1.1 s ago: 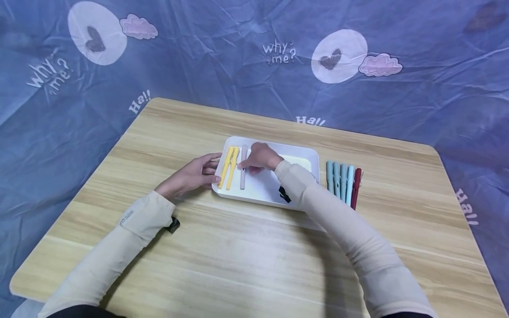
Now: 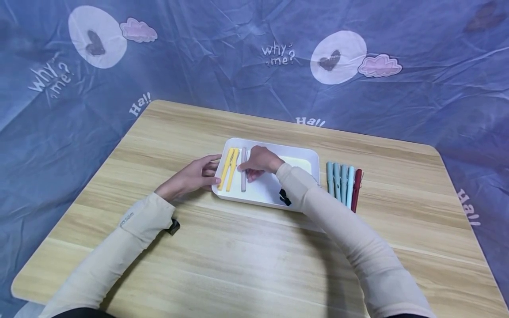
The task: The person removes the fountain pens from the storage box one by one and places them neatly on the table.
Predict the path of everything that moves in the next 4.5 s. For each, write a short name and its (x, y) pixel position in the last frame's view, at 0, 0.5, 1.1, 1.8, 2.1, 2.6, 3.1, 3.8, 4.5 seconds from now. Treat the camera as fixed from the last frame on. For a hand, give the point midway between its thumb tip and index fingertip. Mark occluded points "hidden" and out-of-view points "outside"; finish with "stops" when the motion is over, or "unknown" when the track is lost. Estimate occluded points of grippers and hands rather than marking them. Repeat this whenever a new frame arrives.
pale pink fountain pen: (243, 170) (245, 162) (261, 147) (310, 143) (329, 143) (358, 156) (370, 175) (370, 188) (368, 193)
right hand: (246, 171) (248, 165) (265, 149) (313, 145) (331, 146) (361, 158) (374, 177) (374, 190) (373, 197)

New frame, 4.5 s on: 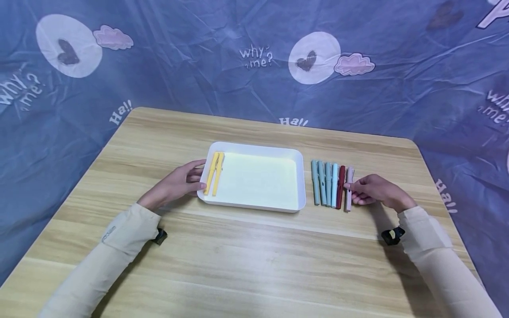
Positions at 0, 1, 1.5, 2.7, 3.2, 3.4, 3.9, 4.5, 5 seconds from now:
right hand: (355, 192) (355, 192) (357, 193) (362, 156) (339, 143) (329, 138) (297, 133) (262, 141) (245, 150)

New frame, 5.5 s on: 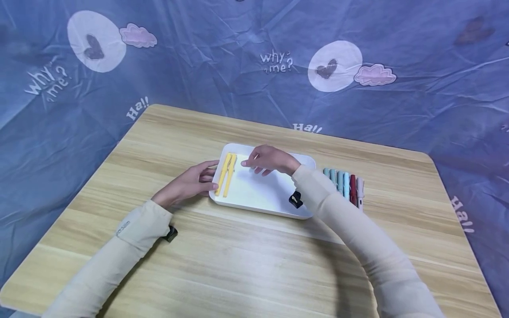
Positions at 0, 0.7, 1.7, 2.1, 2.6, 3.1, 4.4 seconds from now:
yellow fountain pen: (230, 176) (229, 176) (237, 175) (236, 174) (240, 168) (247, 157) (306, 153)
right hand: (250, 165) (238, 175) (239, 176) (239, 177) (243, 171) (251, 160) (310, 155)

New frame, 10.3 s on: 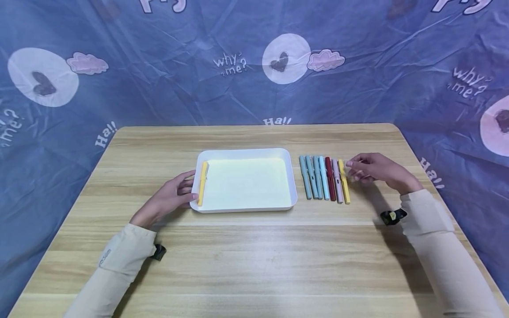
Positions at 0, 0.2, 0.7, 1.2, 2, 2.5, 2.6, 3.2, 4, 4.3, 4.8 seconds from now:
yellow fountain pen: (203, 184) (203, 184) (203, 184) (203, 184) (203, 184) (203, 184) (203, 184) (202, 184) (213, 180) (213, 179) (220, 173)
right hand: (355, 166) (353, 155) (321, 136) (260, 143) (218, 162) (213, 173) (211, 175) (207, 179) (215, 177) (215, 176) (223, 172)

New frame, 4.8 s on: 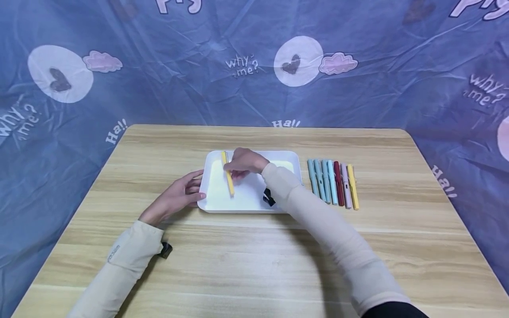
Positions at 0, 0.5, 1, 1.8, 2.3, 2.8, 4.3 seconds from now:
yellow fountain pen: (228, 173) (243, 158) (258, 154) (278, 149) (307, 151) (339, 154) (363, 187)
right hand: (232, 172) (246, 158) (262, 154) (283, 149) (312, 149) (345, 154) (369, 187)

